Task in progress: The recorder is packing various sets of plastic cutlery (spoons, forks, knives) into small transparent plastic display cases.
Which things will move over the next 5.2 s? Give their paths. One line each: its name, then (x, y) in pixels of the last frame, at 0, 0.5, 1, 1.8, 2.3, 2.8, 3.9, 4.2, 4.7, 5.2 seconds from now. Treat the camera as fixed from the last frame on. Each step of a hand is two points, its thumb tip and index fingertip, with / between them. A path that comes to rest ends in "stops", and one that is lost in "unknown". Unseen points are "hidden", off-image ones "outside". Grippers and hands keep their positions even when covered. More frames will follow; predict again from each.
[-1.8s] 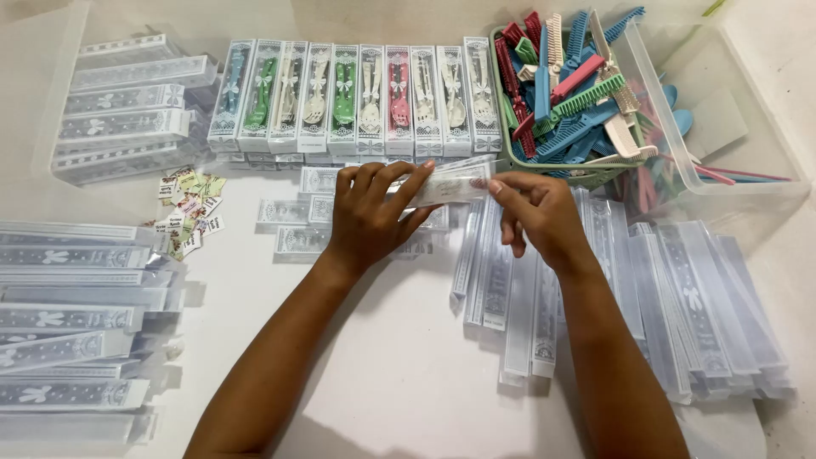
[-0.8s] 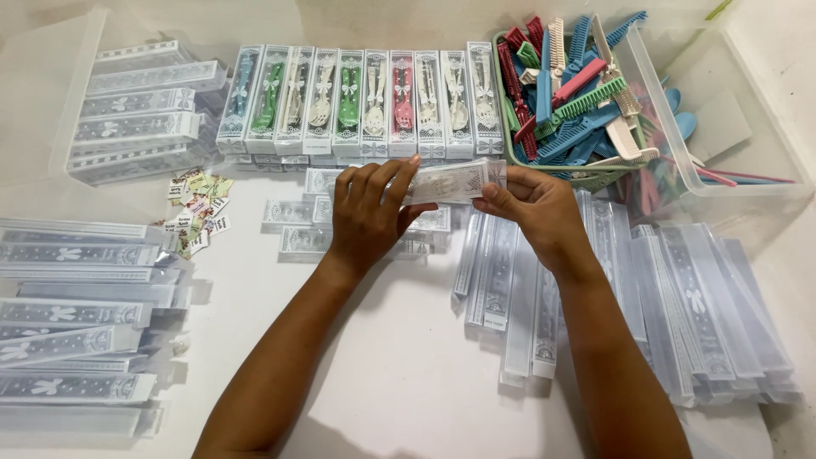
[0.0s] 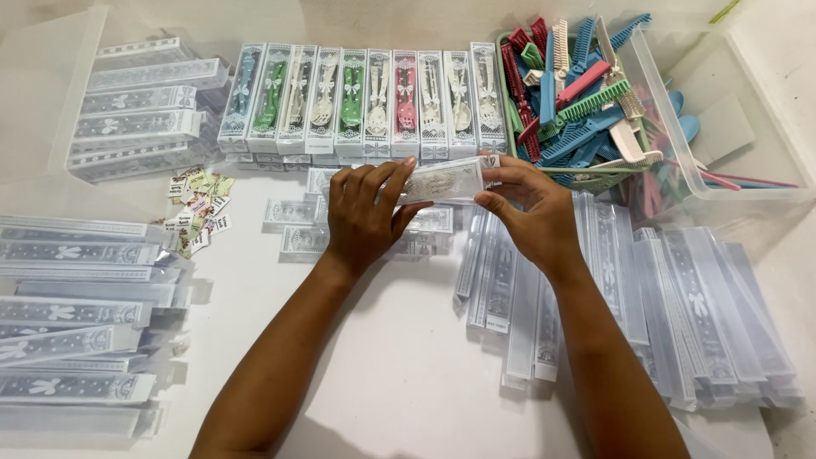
clear case with white cutlery: (416, 184) (416, 180) (417, 183) (418, 186) (423, 187) (414, 184) (426, 200) (427, 200) (424, 195) (421, 192)
white chopstick: hidden hidden hidden (715, 128) (754, 96) hidden (524, 174) (509, 172) (461, 176) hidden
left hand: (430, 201)/(409, 160) (427, 197)/(406, 161) (427, 197)/(408, 162) (430, 202)/(413, 166) (435, 202)/(418, 166) (425, 199)/(406, 162) (440, 217)/(423, 177) (440, 215)/(424, 176) (441, 211)/(424, 173) (436, 206)/(418, 169)
right hand: (479, 199)/(484, 174) (655, 83)/(649, 76) (674, 173)/(684, 172) (708, 150)/(747, 112) (740, 86)/(793, 77) (571, 149)/(559, 118) (538, 193)/(498, 172) (513, 172)/(546, 150) (508, 170)/(522, 165) (539, 154)/(515, 158)

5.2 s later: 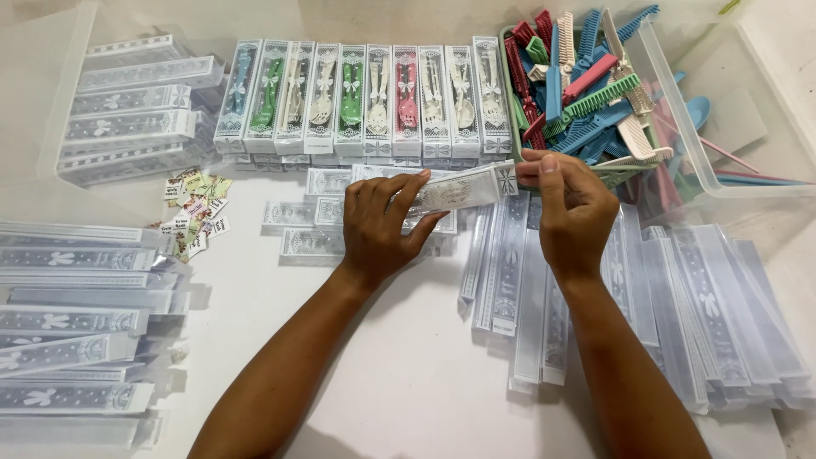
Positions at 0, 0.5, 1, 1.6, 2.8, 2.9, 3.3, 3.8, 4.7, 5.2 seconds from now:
right hand: (550, 157)/(525, 161) (536, 166)/(514, 160) (522, 170)/(493, 161) (712, 117)/(691, 134) (728, 108)/(720, 122) (738, 89)/(723, 102) (705, 116)/(712, 114) (675, 117)/(667, 132) (642, 177)/(652, 167) (636, 172)/(641, 157)

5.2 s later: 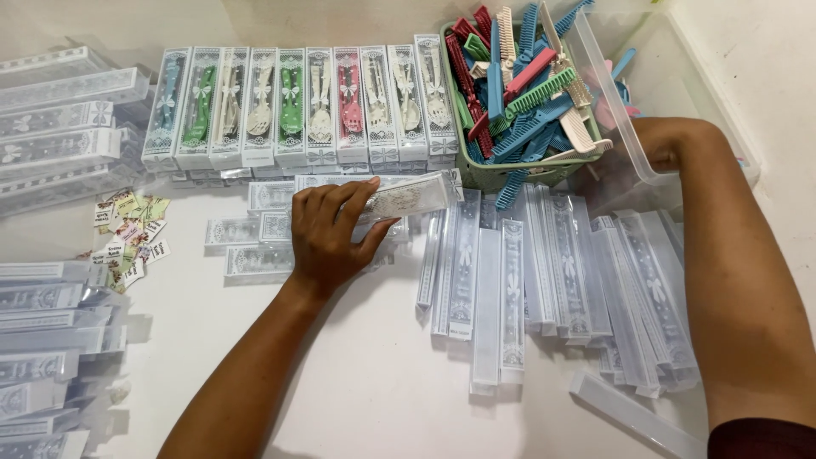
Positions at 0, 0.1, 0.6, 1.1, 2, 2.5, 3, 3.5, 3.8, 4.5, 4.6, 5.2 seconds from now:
white chopstick: hidden hidden (648, 124) (612, 87) (517, 158) (518, 165) (499, 165) (472, 177) (446, 166) hidden hidden hidden
left hand: (393, 216)/(373, 180) (393, 216)/(373, 181) (394, 211)/(374, 176) (395, 213)/(378, 177) (381, 205)/(359, 168) (386, 210)/(365, 174) (392, 216)/(371, 179) (396, 221)/(378, 184) (387, 212)/(364, 176) stops
right hand: (584, 160)/(588, 145) (590, 157)/(592, 142) (650, 144)/(662, 135) (539, 129)/(561, 124) (472, 166)/(475, 161) (474, 161)/(482, 162) (475, 165)/(487, 162) (478, 166)/(444, 161) (471, 162)/(493, 144) (464, 178)/(458, 160) (471, 177)/(459, 161) (450, 196)/(439, 170)

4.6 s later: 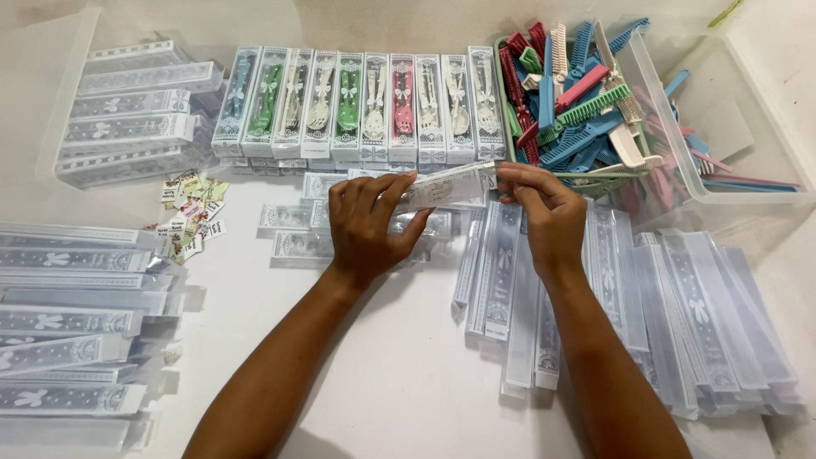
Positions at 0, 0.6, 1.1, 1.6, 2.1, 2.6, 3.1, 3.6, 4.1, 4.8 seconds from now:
clear case with white cutlery: (416, 193) (415, 191) (413, 191) (422, 184) (433, 146) (440, 122) (438, 109) (465, 93) stops
left hand: (427, 209)/(411, 173) (428, 208)/(412, 173) (425, 207)/(411, 173) (425, 200)/(416, 175) (435, 209)/(421, 184) (447, 219)/(450, 196) (427, 195)/(437, 171) (463, 152)/(468, 127) (447, 155)/(461, 122) (442, 202)/(445, 172)
right hand: (516, 185)/(505, 168) (493, 202)/(484, 176) (497, 183)/(492, 171) (509, 178)/(478, 164) (479, 213)/(480, 187) (473, 209)/(467, 192) (472, 209)/(458, 175) (535, 172)/(519, 162) (534, 167)/(518, 158) (485, 196)/(508, 151)

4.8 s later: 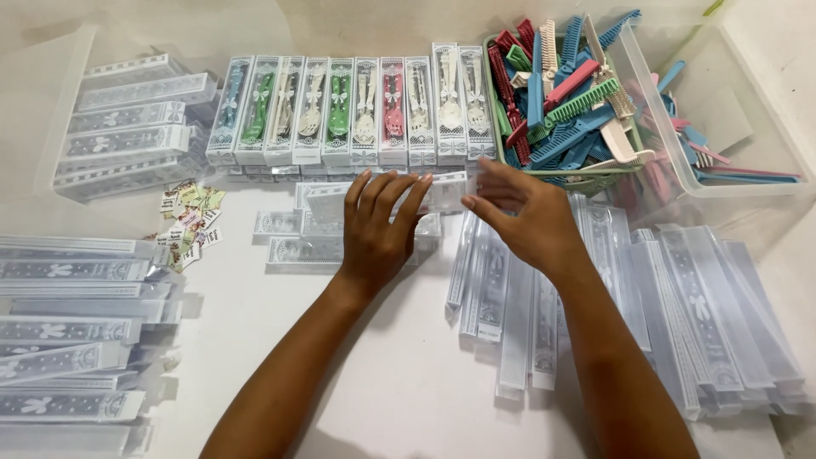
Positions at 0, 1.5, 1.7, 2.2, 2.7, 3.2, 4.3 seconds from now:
pink plastic spoon: hidden hidden hidden hidden hidden (692, 134) (547, 151)
left hand: (426, 205)/(427, 176) (413, 197)/(423, 178) (417, 197)/(425, 178) (419, 200)/(423, 178) (425, 206)/(426, 181) (429, 209)/(431, 186) (416, 202)/(406, 171)
right hand: (469, 198)/(492, 153) (682, 142)/(675, 138) (681, 163)/(679, 141) (661, 178)/(668, 160) (660, 150)/(685, 166) (704, 131)/(707, 147) (528, 154)/(533, 143)

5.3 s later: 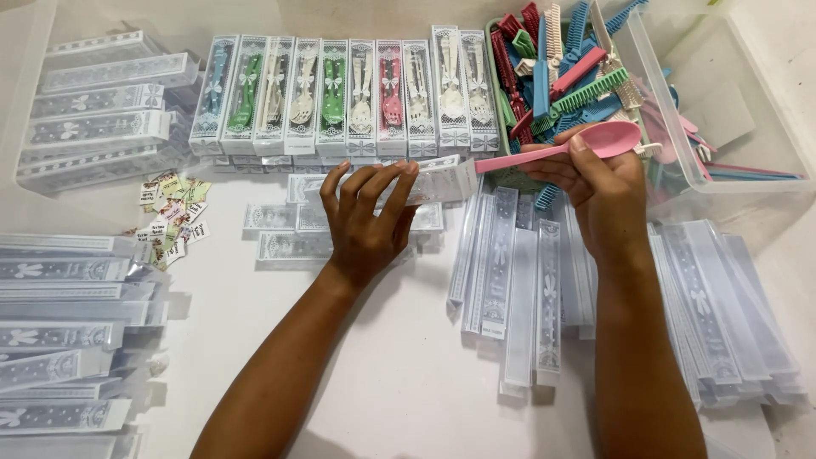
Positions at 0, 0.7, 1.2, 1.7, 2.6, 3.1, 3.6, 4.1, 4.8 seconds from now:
pink plastic spoon: (560, 150) (447, 187) (399, 192) (389, 194) (393, 194) (399, 195) stops
left hand: (419, 195)/(412, 165) (422, 192)/(418, 166) (419, 190)/(426, 169) (420, 192)/(418, 171) (419, 191)/(412, 171) (424, 195)/(420, 175) (429, 197)/(423, 177) stops
right hand: (582, 136)/(564, 137) (502, 176)/(503, 155) (487, 180)/(482, 164) (489, 182)/(481, 157) (635, 79)/(615, 82) (697, 103)/(703, 114) (681, 139)/(686, 131) (674, 127)/(676, 113) (692, 137)/(693, 142)

